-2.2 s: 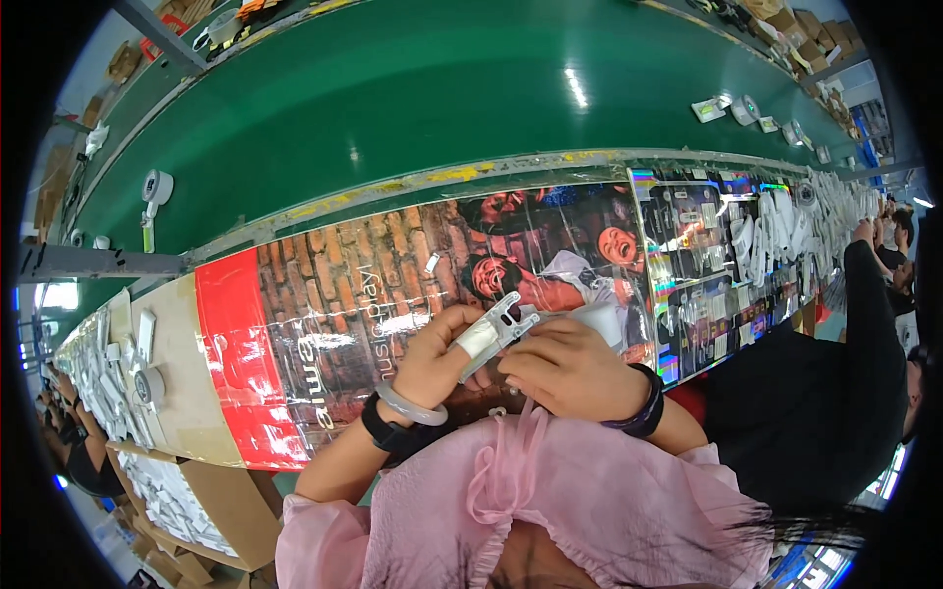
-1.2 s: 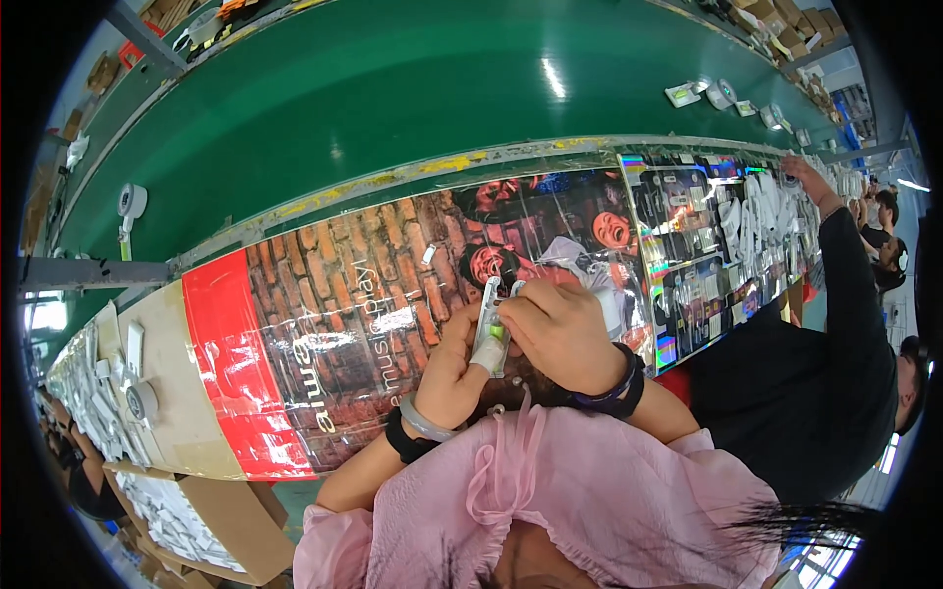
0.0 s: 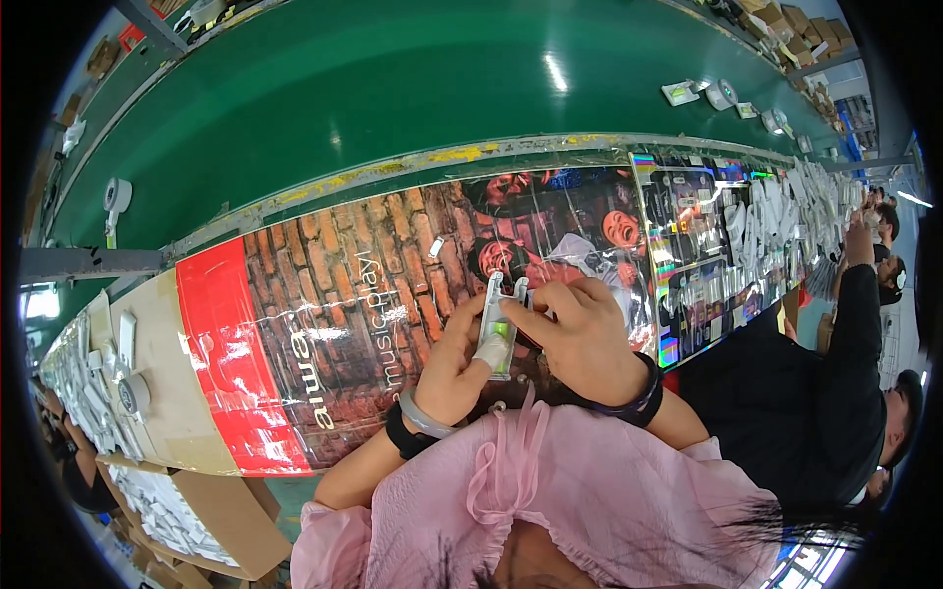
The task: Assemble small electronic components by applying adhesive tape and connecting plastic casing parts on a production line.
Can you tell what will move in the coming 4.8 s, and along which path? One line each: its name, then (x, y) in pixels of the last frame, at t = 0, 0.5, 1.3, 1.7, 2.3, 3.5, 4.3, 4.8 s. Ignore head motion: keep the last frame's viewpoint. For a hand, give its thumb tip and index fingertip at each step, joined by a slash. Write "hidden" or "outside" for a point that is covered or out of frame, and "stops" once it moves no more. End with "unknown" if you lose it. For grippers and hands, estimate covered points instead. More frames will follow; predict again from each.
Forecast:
white handheld fan assembly with green battery: (500, 321) (497, 317) (493, 317) (496, 321) (509, 329) (518, 324) (523, 323) (527, 322)
left hand: (495, 348)/(495, 294) (482, 324)/(488, 305) (489, 329)/(497, 300) (493, 323)/(504, 304) (509, 358)/(517, 307) (518, 361)/(524, 307) (525, 356)/(523, 303) (524, 348)/(528, 305)
right hand: (540, 330)/(511, 304) (537, 343)/(528, 302) (549, 364)/(546, 345) (545, 321)/(548, 299) (539, 347)/(541, 332) stops

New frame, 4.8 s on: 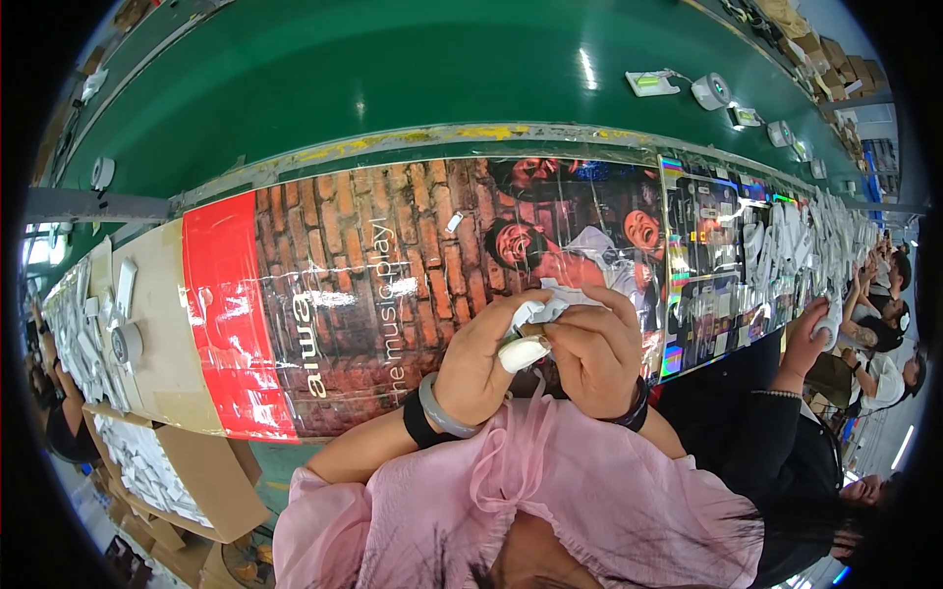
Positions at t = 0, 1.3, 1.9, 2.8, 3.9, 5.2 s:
white handheld fan assembly with green battery: (539, 311) (526, 303) (512, 279) (501, 328) (531, 303) (470, 330)
left hand: (533, 337)/(542, 294) (535, 333)/(536, 278) (510, 329)/(528, 296) (465, 288)/(486, 278) (504, 317)/(513, 283) (474, 279)/(510, 290)
right hand: (547, 336)/(551, 327) (543, 327)/(546, 323) (527, 333)/(522, 323) (506, 318)/(516, 298) (559, 335)/(574, 273) (505, 307)/(506, 286)

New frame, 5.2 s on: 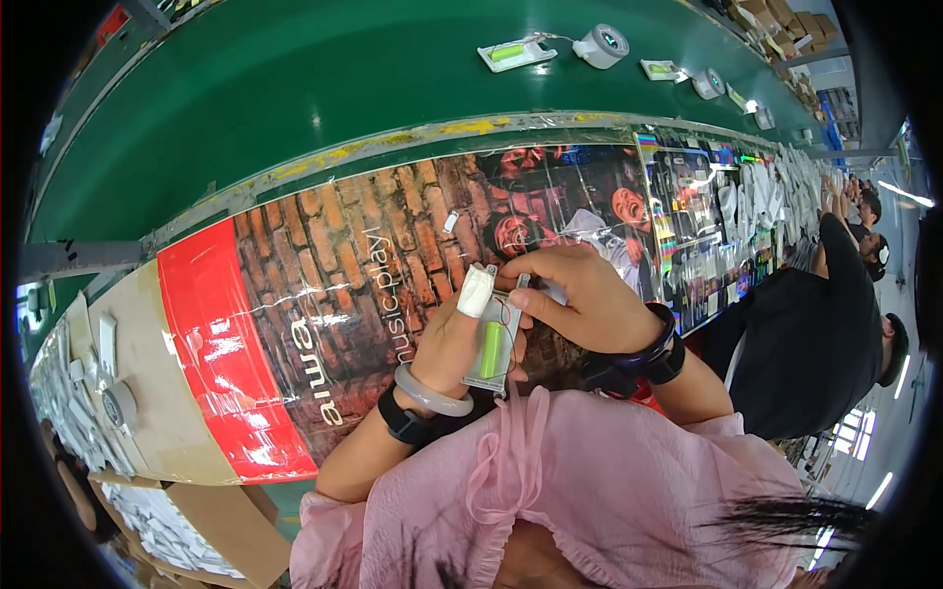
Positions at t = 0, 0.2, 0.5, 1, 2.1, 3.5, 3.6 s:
white handheld fan assembly with green battery: (497, 327) (501, 329) (514, 313) (529, 290) (404, 186) (326, 36) (326, 36)
left hand: (479, 277)/(513, 283) (499, 293)/(515, 282) (512, 321)/(520, 290) (515, 330)/(513, 298) (303, 247)/(357, 191) (424, 203)/(433, 170) (423, 190)/(430, 158)
right hand: (517, 300)/(513, 278) (521, 299)/(513, 278) (534, 296)/(518, 275) (527, 336)/(511, 273) (462, 234)/(458, 171) (516, 66)/(511, 65) (516, 67)/(512, 65)

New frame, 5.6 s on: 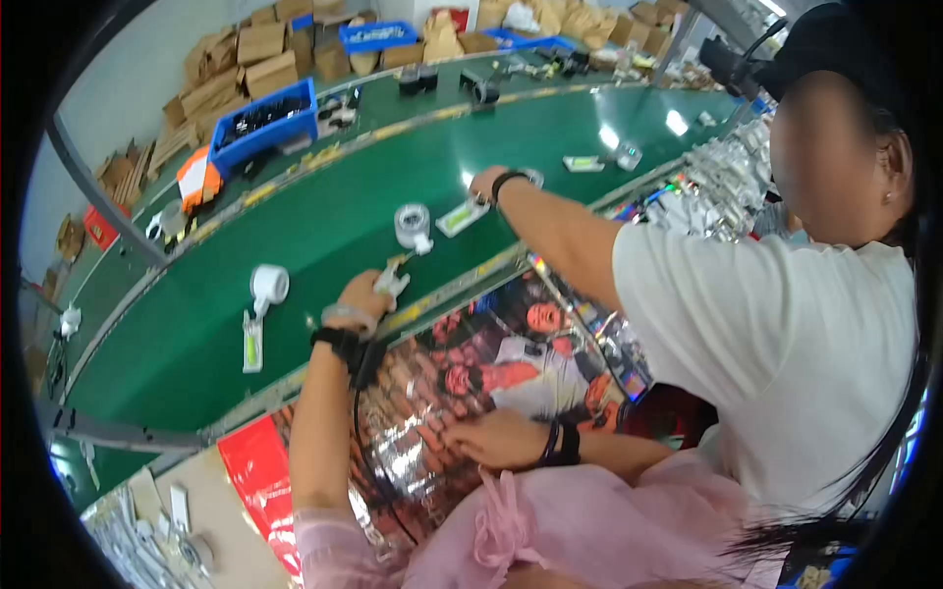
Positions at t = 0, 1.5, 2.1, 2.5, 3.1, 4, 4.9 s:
white handheld fan assembly with green battery: (392, 277) (388, 295) (369, 329) (375, 380) (413, 401) (405, 407) (409, 408)
left hand: (386, 302)/(384, 284) (378, 289)/(391, 292) (357, 324)/(372, 330) (453, 219)/(446, 216) (409, 418)/(418, 401) (437, 435)/(426, 398) (446, 445)/(432, 409)
right hand: (462, 447)/(456, 443) (419, 294)/(404, 279) (382, 304)/(378, 301) (405, 359)/(393, 348) (453, 399)/(438, 369) (456, 422)/(448, 413) (456, 426)/(445, 417)

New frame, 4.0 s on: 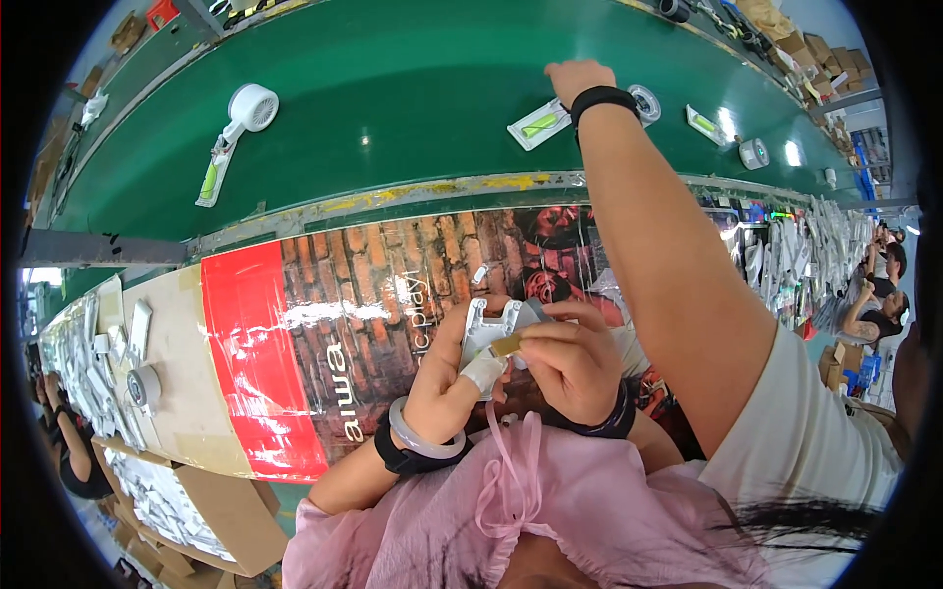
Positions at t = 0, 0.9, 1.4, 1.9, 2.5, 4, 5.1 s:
white handheld fan assembly with green battery: (494, 330) (497, 332) (491, 332) (474, 325) (483, 337) (489, 351) (470, 356)
left hand: (496, 360)/(497, 301) (498, 375)/(497, 318) (497, 375)/(494, 313) (468, 349)/(482, 308) (492, 370)/(490, 318) (496, 372)/(502, 335) (465, 363)/(475, 335)
right hand: (523, 351)/(526, 342) (519, 354)/(520, 346) (517, 354)/(515, 342) (500, 350)/(501, 340) (504, 361)/(501, 353) (509, 368)/(509, 365) (499, 376)/(502, 330)

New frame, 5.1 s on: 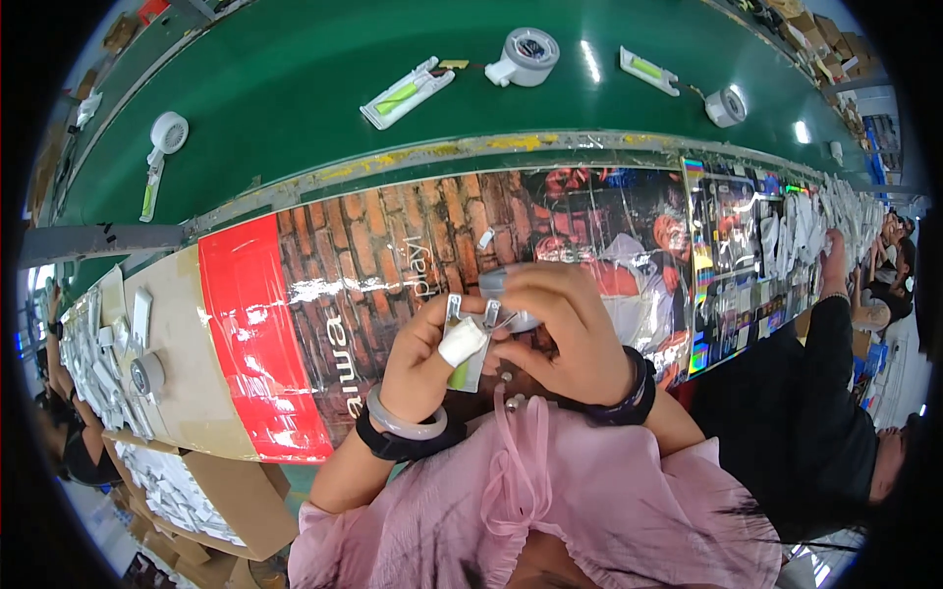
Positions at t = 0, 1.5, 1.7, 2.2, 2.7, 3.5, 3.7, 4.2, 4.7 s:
white handheld fan assembly with green battery: (474, 324) (193, 126) (174, 151) stops
white handheld fan assembly with green battery: (427, 82) (390, 85) (376, 88) (369, 93) (476, 318) (474, 331) (481, 329) (488, 333) (492, 331)
left hand: (470, 332)/(480, 303) (287, 104)/(266, 69) (361, 113)/(351, 64) (385, 124)/(371, 109) (504, 315)/(512, 280) (496, 344)/(493, 287) (489, 353)/(499, 288) (510, 362)/(505, 291) (510, 367)/(508, 294)
right hand: (507, 346)/(508, 296) (437, 70)/(437, 70) (433, 71)/(433, 73) (430, 95)/(437, 86) (547, 297)/(556, 285) (532, 330)/(527, 310) (530, 332)/(525, 318) (532, 341)/(533, 332) (534, 346)/(529, 333)

